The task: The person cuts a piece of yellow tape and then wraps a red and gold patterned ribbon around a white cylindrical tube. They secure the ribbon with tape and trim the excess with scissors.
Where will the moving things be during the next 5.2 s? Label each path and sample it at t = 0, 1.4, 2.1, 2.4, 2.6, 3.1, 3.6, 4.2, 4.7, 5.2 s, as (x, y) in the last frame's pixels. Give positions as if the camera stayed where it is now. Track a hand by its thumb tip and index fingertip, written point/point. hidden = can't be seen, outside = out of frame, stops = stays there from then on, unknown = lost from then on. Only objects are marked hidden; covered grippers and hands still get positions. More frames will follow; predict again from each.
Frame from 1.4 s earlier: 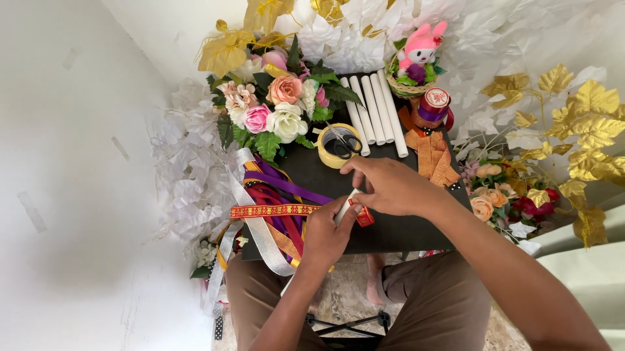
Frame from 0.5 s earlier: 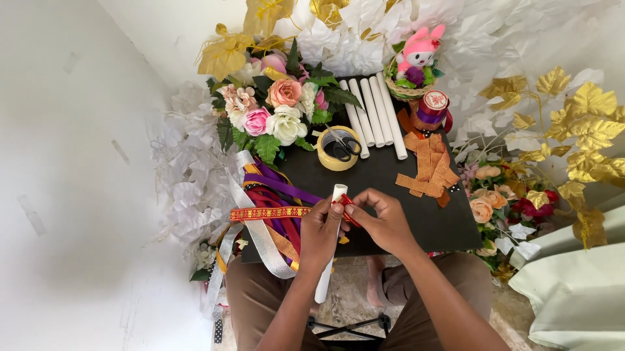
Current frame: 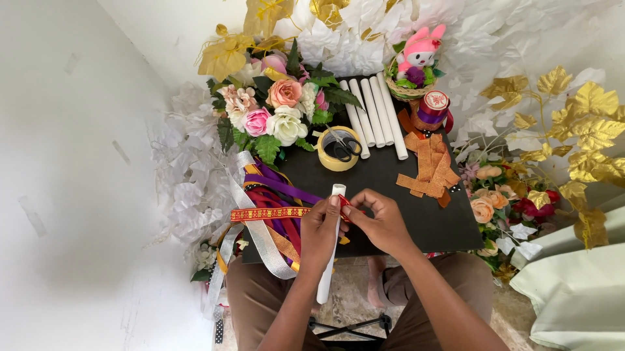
white cylindrical tube: (330, 244) (313, 224) (319, 227) (320, 226) (323, 225) (328, 220) (333, 214) (335, 207) (340, 210) (341, 210)
red and gold patterned ribbon: (293, 212) (336, 214) (339, 225) (340, 224) (342, 225) (346, 229) (348, 224) (325, 226) (326, 227) (326, 232)
left hand: (334, 198)/(348, 201) (293, 165)/(318, 166) (283, 170)/(325, 165) (313, 183)/(316, 168) (312, 176)/(315, 172) (311, 175)/(326, 164) (308, 172)/(327, 157) (296, 172)/(311, 160) (303, 171)/(314, 160) (298, 172)/(310, 155)
right hand: (346, 210)/(347, 210) (347, 191)/(343, 197) (343, 197)/(341, 205) (343, 195)/(342, 204) (346, 195)/(345, 206) (344, 198)/(344, 209) (339, 195)/(340, 206) stops

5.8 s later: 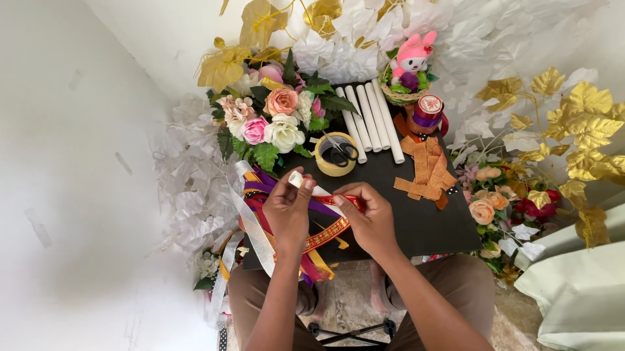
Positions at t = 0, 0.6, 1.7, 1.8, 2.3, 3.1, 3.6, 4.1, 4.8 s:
white cylindrical tube: (342, 211) (345, 206) (344, 215) (344, 214) (347, 216) (354, 208) (357, 208) (354, 212) (342, 215)
red and gold patterned ribbon: (328, 233) (332, 234) (330, 239) (330, 240) (331, 239) stops
left hand: (311, 180)/(302, 169) (305, 179)/(305, 168) (302, 181)/(311, 171) (302, 180)/(313, 170) (304, 181)/(302, 158) (327, 191)/(326, 193) (313, 188)/(319, 186) (327, 187)/(327, 174) (314, 192)/(321, 169)

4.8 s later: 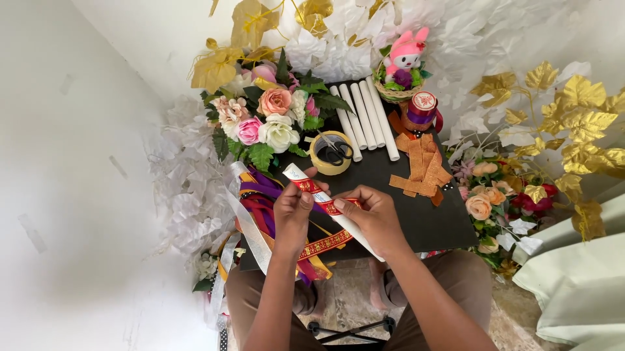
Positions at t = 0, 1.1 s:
left hand: (308, 191)/(315, 168) (299, 181)/(303, 170)

